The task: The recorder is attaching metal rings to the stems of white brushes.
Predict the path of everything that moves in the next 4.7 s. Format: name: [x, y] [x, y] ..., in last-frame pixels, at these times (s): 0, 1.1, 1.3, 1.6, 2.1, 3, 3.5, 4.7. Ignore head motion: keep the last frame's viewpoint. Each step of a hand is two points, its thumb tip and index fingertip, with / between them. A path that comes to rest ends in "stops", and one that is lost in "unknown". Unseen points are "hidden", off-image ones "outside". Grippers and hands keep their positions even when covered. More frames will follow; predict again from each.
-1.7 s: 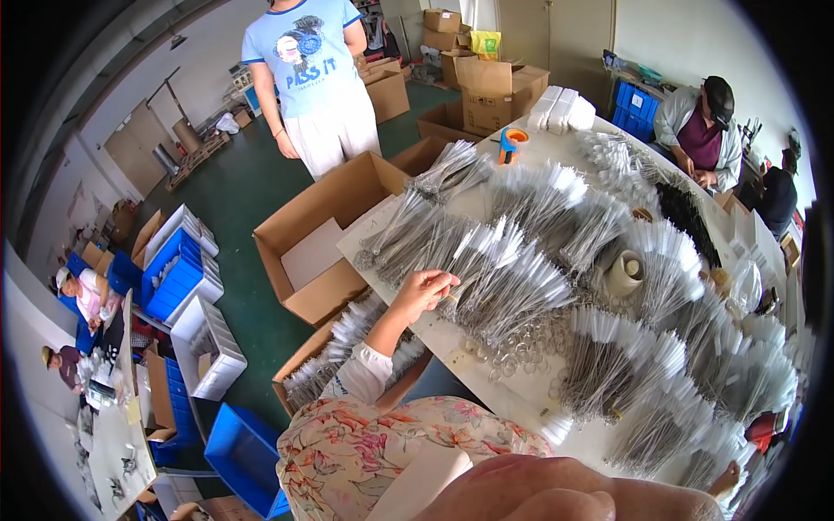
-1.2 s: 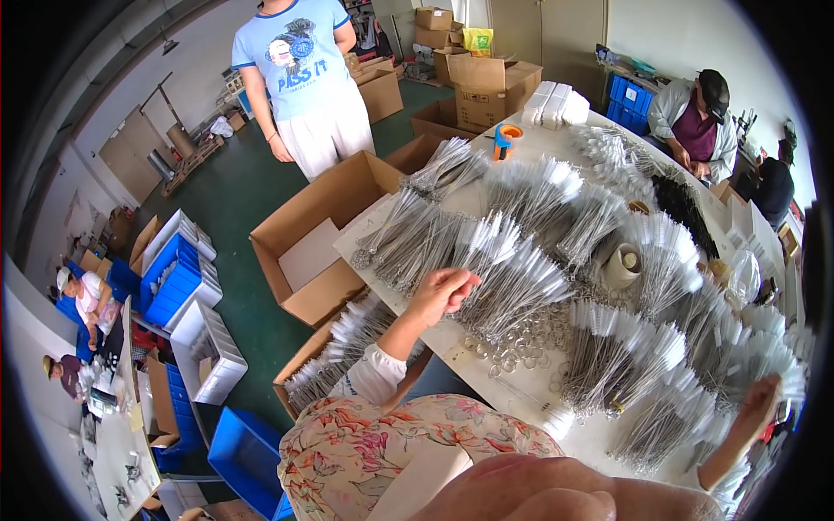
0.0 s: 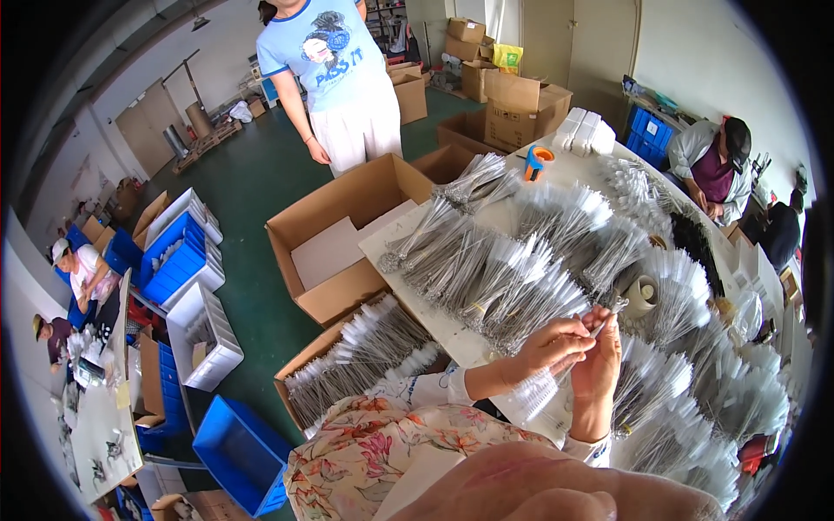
bunch of white wire brushes: [586, 341] [573, 385] [575, 393] [573, 429] [569, 439] [571, 446] [570, 445] [564, 423]
left hand: [580, 358]/[588, 348] [562, 384]/[574, 363] [564, 393]/[570, 380] [560, 408]/[569, 388] [516, 393]/[514, 379] [522, 390]/[513, 382] [521, 386]/[510, 383] [530, 384]/[539, 381]
right hand: [615, 318]/[602, 311] [569, 375]/[569, 374] [572, 388]/[569, 390] [585, 430]/[583, 433] [595, 480]/[599, 476] [601, 474]/[604, 474] [602, 472]/[603, 474] [559, 420]/[558, 418]

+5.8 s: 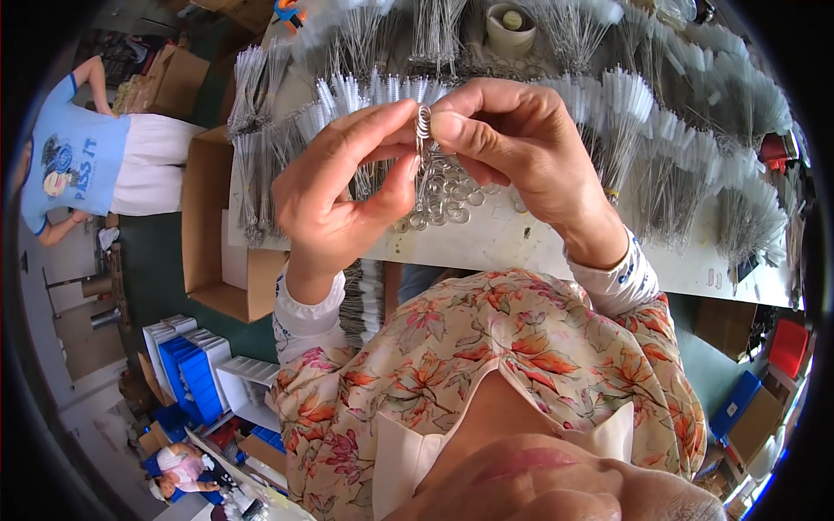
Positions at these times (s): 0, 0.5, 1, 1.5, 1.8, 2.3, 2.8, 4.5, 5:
bunch of white wire brushes: [430, 141] [429, 168] [404, 190] [315, 197] [295, 228] [349, 273] [371, 270] hidden hidden
metal ring: [422, 124] [407, 128] [368, 136] [248, 135] [244, 147] hidden hidden hidden hidden
left hand: [407, 147]/[404, 102] [391, 128]/[390, 103] [344, 131]/[364, 112] [217, 134]/[250, 115] [206, 158]/[247, 131] [362, 284]/[360, 282] [373, 278]/[372, 273] [335, 33]/[332, 40] outside
right hand: [439, 127]/[428, 138] [432, 137]/[425, 138] [403, 145]/[396, 144] [306, 157]/[307, 131] [263, 156]/[262, 149] [410, 270]/[410, 267] [430, 268]/[429, 265] [607, 108]/[600, 95] [562, 0]/[569, 1]

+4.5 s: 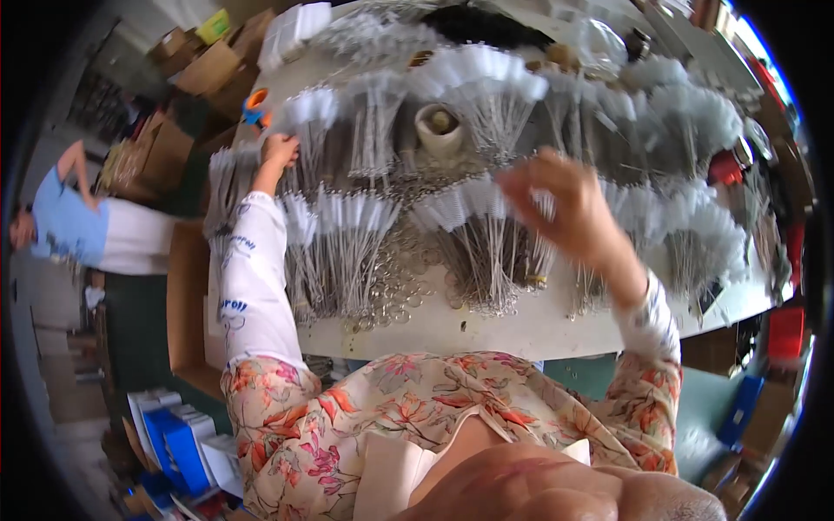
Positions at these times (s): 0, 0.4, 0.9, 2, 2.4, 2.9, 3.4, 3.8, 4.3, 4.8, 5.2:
bunch of white wire brushes: hidden [244, 96] [351, 104] [296, 170] [300, 231] [364, 174] [438, 307] [460, 310] [604, 319] [475, 312] [485, 311]
metal ring: hidden hidden hidden hidden hidden hidden hidden hidden hidden [410, 276] [410, 303]
left hand: [305, 132]/[303, 139] [272, 91]/[277, 96] [375, 118]/[372, 124] [295, 197]/[313, 186] [299, 255]/[318, 251] [414, 198]/[420, 175] [448, 276]/[448, 262] [422, 349]/[423, 265] [433, 286]/[433, 276] [395, 269]/[407, 266] [403, 303]/[406, 285]
right hand: [510, 217]/[500, 206] [500, 89]/[509, 87] [612, 45]/[608, 48] [634, 84]/[635, 84] [587, 109]/[599, 105] [512, 90]/[493, 90] [465, 214]/[447, 219] [419, 305]/[416, 300] [524, 327]/[527, 327] [441, 300]/[438, 291] [421, 327]/[416, 322]

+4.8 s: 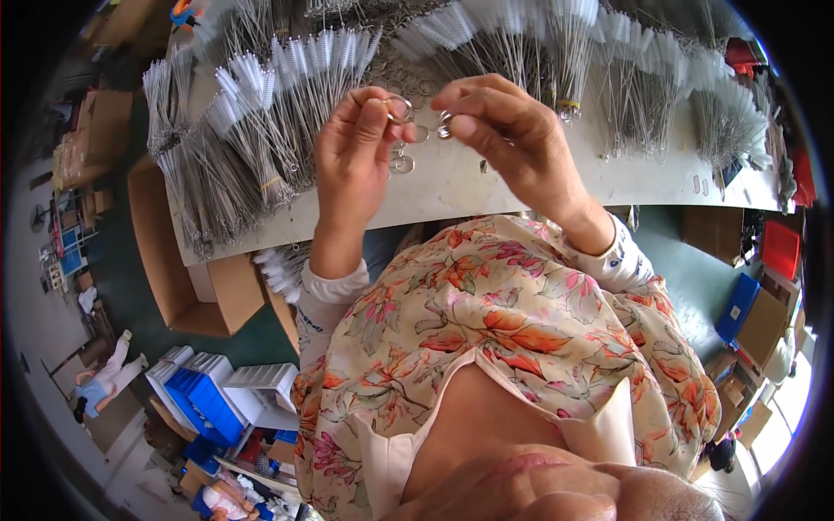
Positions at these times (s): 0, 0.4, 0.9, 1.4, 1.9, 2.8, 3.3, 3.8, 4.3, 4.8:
bunch of white wire brushes: [508, 141] [527, 135] [463, 134] [462, 150] [461, 159] [456, 164] [450, 164] [452, 167] [481, 165] [472, 170]
metal ring: [399, 109] [411, 140] [410, 137] [426, 147] [423, 153] [422, 152] [415, 149] [420, 148] [422, 152] [425, 154]
left hand: [375, 104]/[390, 98] [399, 143]/[398, 114] [405, 144]/[402, 111] [410, 151]/[415, 120] [411, 157]/[415, 126] [409, 161]/[413, 129] [406, 159]/[406, 128] [409, 158]/[408, 127] [412, 156]/[416, 126] [411, 157]/[419, 129]
right hand: [455, 130]/[446, 119] [432, 176]/[425, 168] [445, 128]/[434, 136] [441, 141]/[437, 153] [446, 158]/[438, 157] [436, 146]/[428, 153] [433, 147]/[426, 146] [437, 143]/[435, 141] [443, 154]/[444, 145] [443, 156]/[434, 149]

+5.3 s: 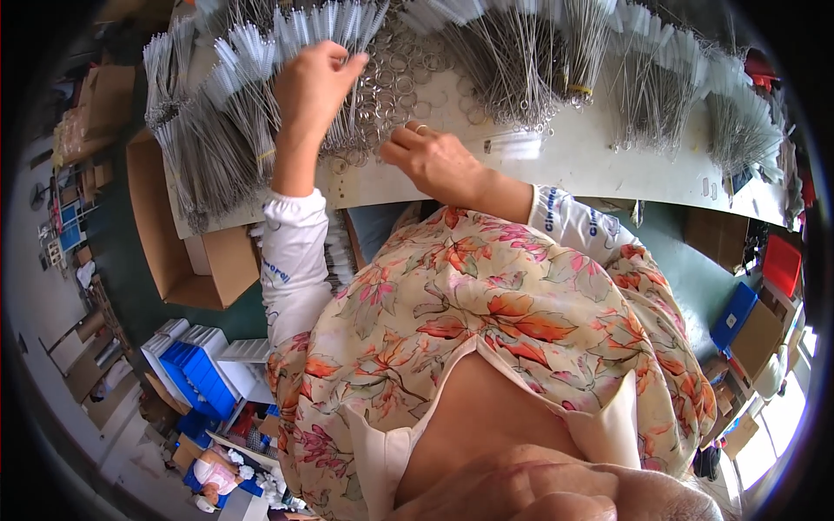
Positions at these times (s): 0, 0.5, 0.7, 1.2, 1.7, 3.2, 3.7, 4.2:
bunch of white wire brushes: [493, 145] [474, 154] stops
metal ring: [383, 152] [377, 173] [377, 173] [377, 173] [377, 173] [377, 173] [377, 173] hidden
small bunch of thin white brushes: hidden [330, 21] [264, 63] [182, 142] [137, 125] [205, 113] [211, 121] [298, 74]
left hand: [360, 64]/[345, 62] [330, 47]/[322, 53] [211, 65]/[218, 61] [196, 148]/[192, 153] [155, 134]/[156, 131] [214, 125]/[231, 115] [222, 134]/[238, 122] [338, 60]/[354, 44]
right hand: [409, 159]/[395, 151] [481, 27]/[490, 20] outside [665, 61]/[668, 64] [669, 54]/[663, 55] [747, 179]/[743, 177] unknown

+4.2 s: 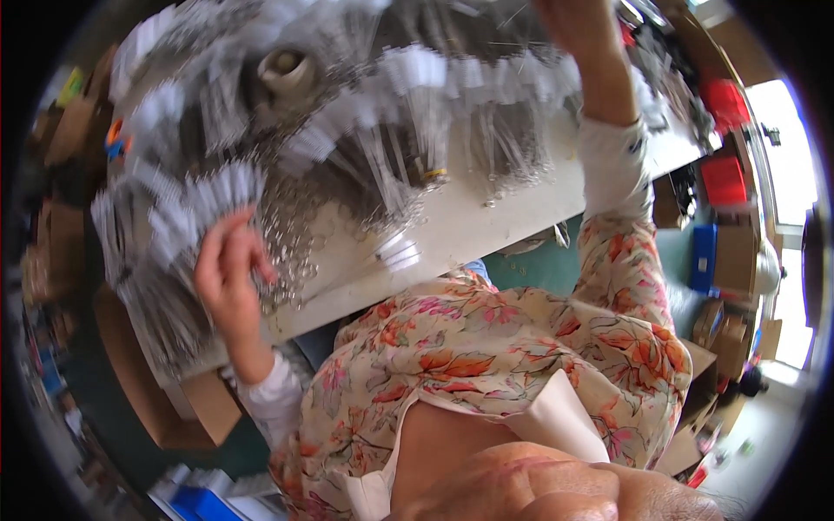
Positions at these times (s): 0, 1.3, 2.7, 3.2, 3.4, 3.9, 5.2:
bunch of white wire brushes: [375, 263] [375, 263] [337, 268] [295, 242] [291, 252] [295, 247] hidden
metal ring: hidden hidden [299, 274] [278, 241] [272, 241] [279, 221] hidden
small bunch of thin white brushes: [215, 247] [331, 237] [352, 268] [305, 234] [300, 246] [301, 239] hidden
left hand: [240, 229]/[248, 211] [361, 294]/[308, 165] [296, 274]/[301, 261] [288, 250]/[271, 224] [278, 244]/[266, 216] [271, 215]/[283, 214] [276, 369]/[281, 373]
right hand: outside [328, 236]/[328, 238] [335, 272]/[336, 273] [295, 230]/[297, 236] [297, 239]/[298, 239] [313, 221]/[306, 220] [335, 289]/[331, 287]

